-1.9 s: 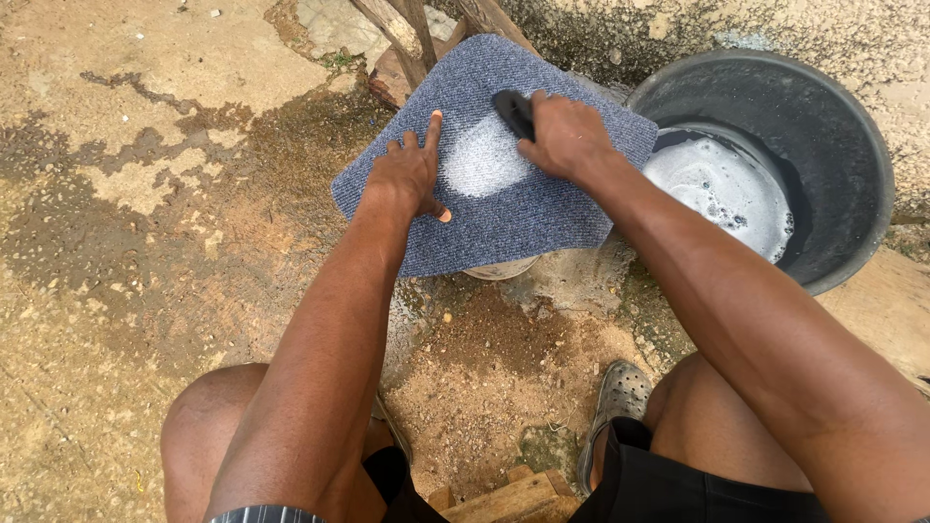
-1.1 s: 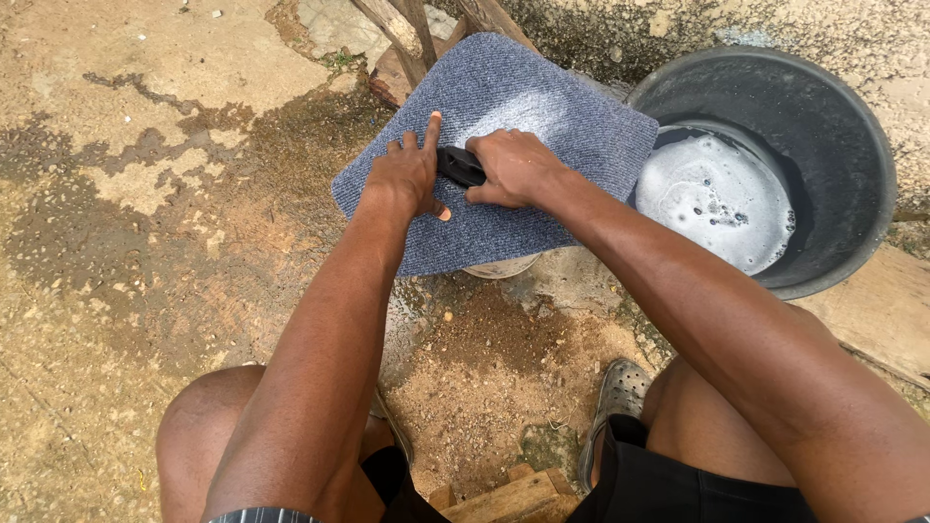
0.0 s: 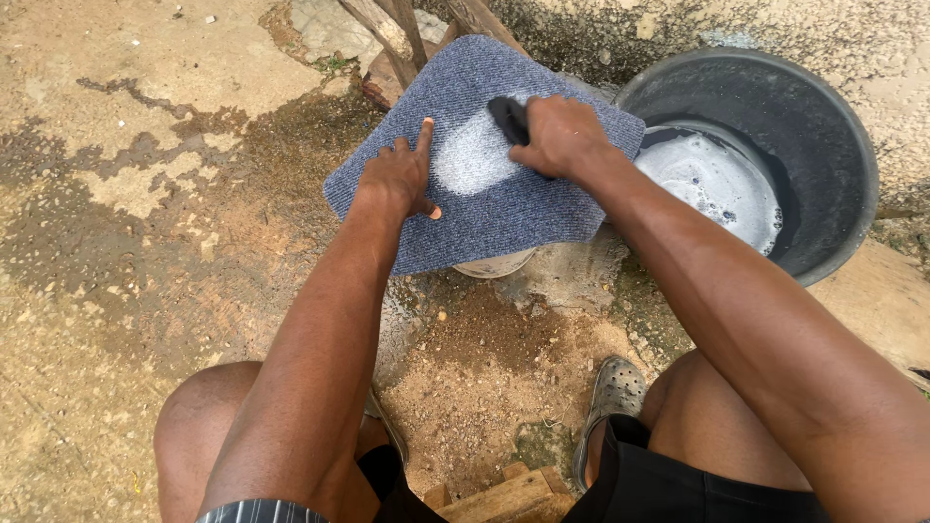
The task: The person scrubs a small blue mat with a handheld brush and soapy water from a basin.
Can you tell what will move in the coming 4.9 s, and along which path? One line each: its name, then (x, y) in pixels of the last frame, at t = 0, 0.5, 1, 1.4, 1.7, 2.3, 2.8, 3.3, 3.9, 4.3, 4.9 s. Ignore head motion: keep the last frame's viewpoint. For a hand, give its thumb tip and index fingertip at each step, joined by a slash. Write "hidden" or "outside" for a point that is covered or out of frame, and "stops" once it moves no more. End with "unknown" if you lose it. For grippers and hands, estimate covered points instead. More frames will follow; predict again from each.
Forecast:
black scrub brush: (514, 123) (513, 134) (479, 148) (546, 118) (461, 173) (545, 105) (459, 185) (549, 101) (474, 179) (551, 108) (483, 168)
right hand: (521, 158)/(536, 138) (523, 168)/(533, 140) (494, 179)/(505, 153) (542, 149)/(565, 115) (480, 205)/(485, 173) (538, 137)/(567, 109) (478, 212)/(482, 186) (550, 130)/(579, 105) (484, 203)/(495, 182) (548, 137)/(575, 112) (493, 193)/(508, 169)

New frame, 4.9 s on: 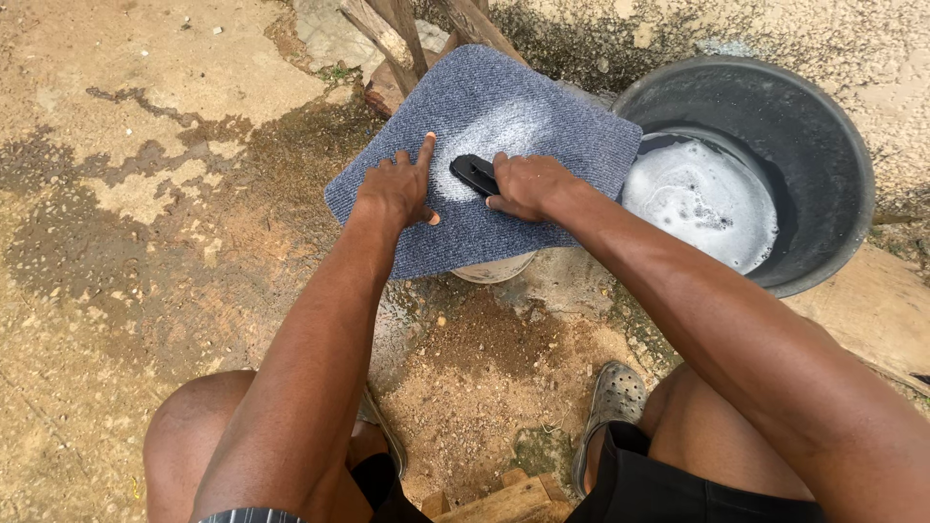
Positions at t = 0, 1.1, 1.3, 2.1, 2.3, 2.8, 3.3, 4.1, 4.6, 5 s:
black scrub brush: (482, 179) (476, 184) (505, 160) (560, 156) (549, 173) (529, 196) (499, 183) (538, 147) (475, 206) (567, 134)
left hand: (438, 228)/(428, 135) (440, 231)/(429, 135) (443, 231)/(428, 135) (501, 224)/(488, 116) (499, 228)/(479, 119) (463, 238)/(447, 155) (456, 219)/(443, 145) (448, 235)/(432, 163) (443, 241)/(428, 168) (448, 243)/(432, 171)
right hand: (492, 204)/(507, 179) (485, 211)/(488, 175) (513, 189)/(525, 151) (563, 188)/(585, 153) (556, 208)/(572, 171) (548, 211)/(541, 191) (514, 213)/(514, 191) (545, 180)/(557, 142) (497, 226)/(488, 201) (567, 167)/(592, 133)

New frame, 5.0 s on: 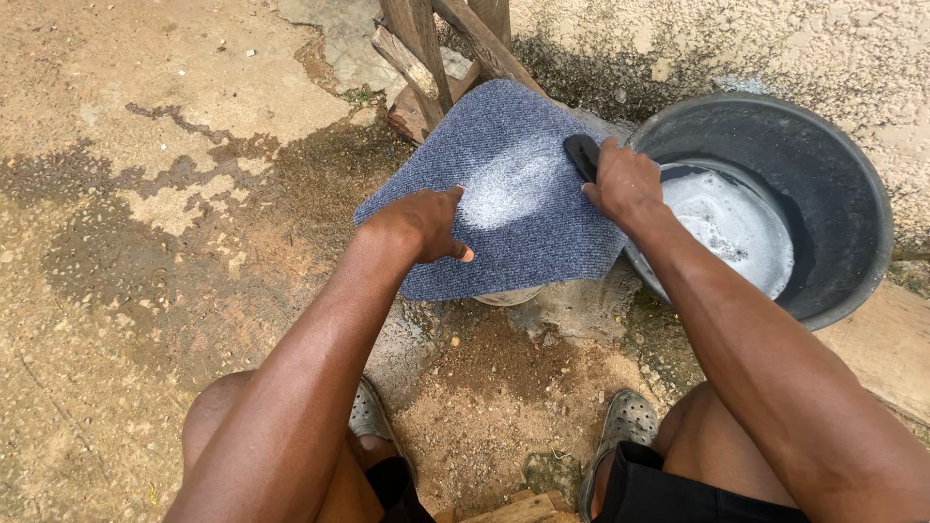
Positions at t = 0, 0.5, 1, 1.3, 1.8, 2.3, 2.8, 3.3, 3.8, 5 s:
black scrub brush: (586, 160) (515, 197) (539, 185) (511, 220) (548, 159) (517, 204) (512, 194) (560, 194) (574, 142) hidden
left hand: (467, 261)/(454, 191) (472, 263)/(460, 190) (471, 261)/(459, 189) (469, 262)/(456, 182) (458, 257)/(446, 154) (457, 261)/(448, 159) (459, 251)/(439, 155) (470, 232)/(481, 155) (508, 218)/(521, 137) (481, 195)/(504, 122)
right hand: (585, 192)/(610, 160) (530, 225)/(532, 199) (550, 215)/(556, 191) (531, 243)/(520, 210) (553, 194)/(572, 170) (540, 231)/(531, 198) (539, 216)/(534, 197) (578, 227)/(578, 193) (572, 179)/(590, 88) (495, 178)/(501, 144)

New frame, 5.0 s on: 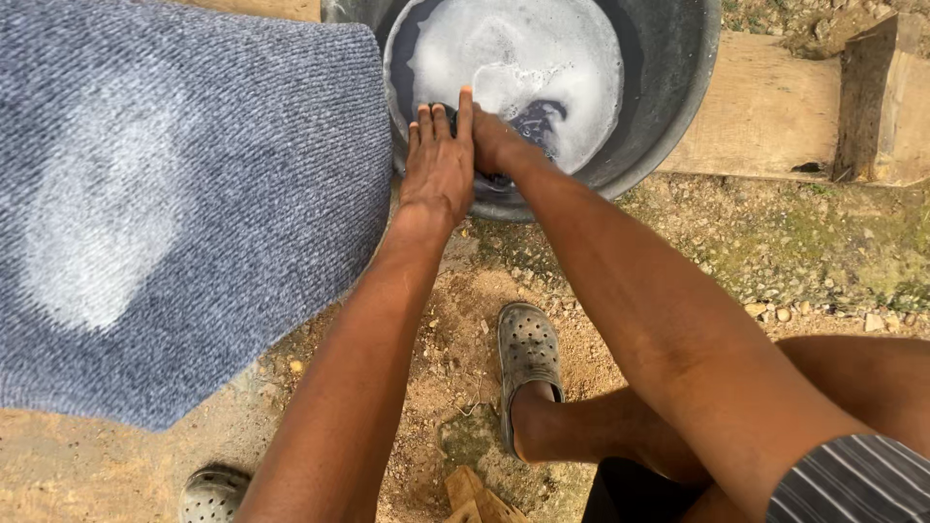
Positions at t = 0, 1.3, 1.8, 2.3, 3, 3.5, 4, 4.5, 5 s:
black scrub brush: hidden (484, 86) (494, 105) (492, 113) (489, 124) (485, 112) (487, 194) (509, 118) (493, 174)
left hand: (443, 169)/(458, 88) (415, 232)/(395, 130) (408, 241)/(405, 125) (409, 237)/(414, 125) (405, 236)/(404, 125) (411, 234)/(415, 121) (408, 236)/(404, 128) (412, 229)/(399, 128) (403, 227)/(400, 135)
right hand: (459, 150)/(462, 113) (488, 119)/(490, 69) (510, 139)/(508, 90) (520, 124)/(499, 104) (513, 142)/(508, 121) (519, 116)/(504, 108) (517, 179)/(506, 183) (539, 134)/(533, 119) (521, 168)/(514, 170)

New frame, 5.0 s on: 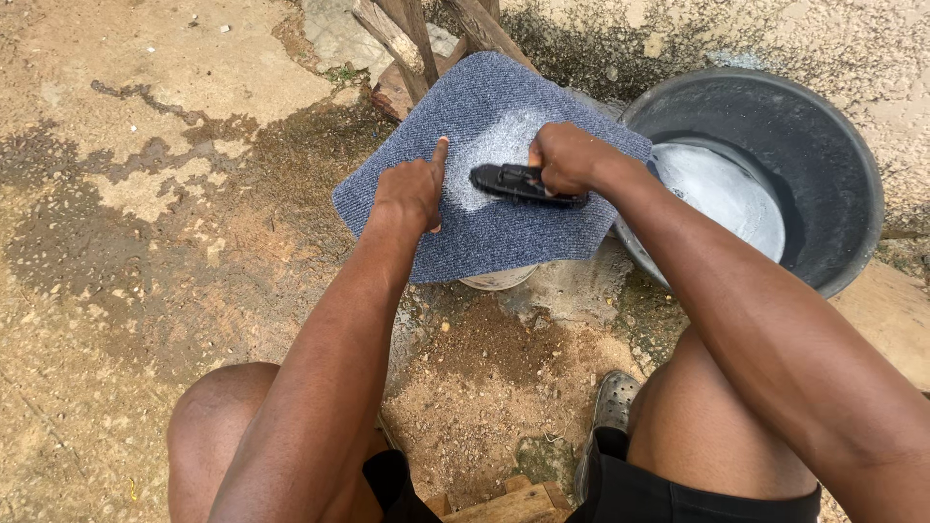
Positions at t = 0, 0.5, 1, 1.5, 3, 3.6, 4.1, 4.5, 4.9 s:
black scrub brush: (525, 186) (540, 119) (523, 174) (543, 149) (545, 163) (513, 178) (511, 158) (481, 197) (570, 141)
left hand: (432, 229)/(438, 141) (457, 237)/(431, 133) stops
right hand: (553, 182)/(545, 183) (542, 144)/(565, 112) (525, 205)/(529, 152) (536, 168)/(556, 113) (537, 193)/(559, 155) (526, 205)/(513, 160) (522, 192)/(533, 167) (492, 227)/(481, 185) (565, 166)/(588, 148)

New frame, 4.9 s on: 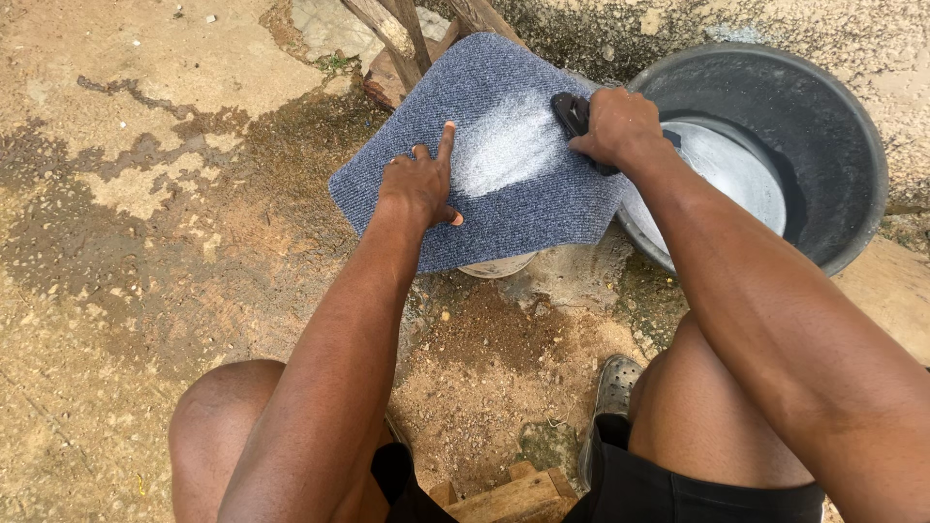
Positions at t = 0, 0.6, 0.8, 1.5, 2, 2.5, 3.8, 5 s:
black scrub brush: (577, 123) (487, 195) (502, 181) (502, 181) (558, 115) (505, 156) (702, 224) hidden
small blue mat: (491, 155) (491, 155) (491, 155) (491, 155) (491, 155) (491, 155) (491, 155) (521, 171)
left hand: (463, 227)/(446, 124) (455, 226)/(440, 125) (456, 226)/(440, 125) (457, 231)/(445, 123) (461, 235)/(446, 121) (460, 235)/(446, 123) (636, 238)/(677, 158) (632, 196)/(623, 158)
right hand: (572, 149)/(595, 130) (501, 224)/(497, 187) (520, 209)/(511, 169) (527, 204)/(518, 159) (563, 150)/(577, 123) (523, 182)/(517, 148) (704, 192)/(738, 186) (655, 133)/(651, 173)

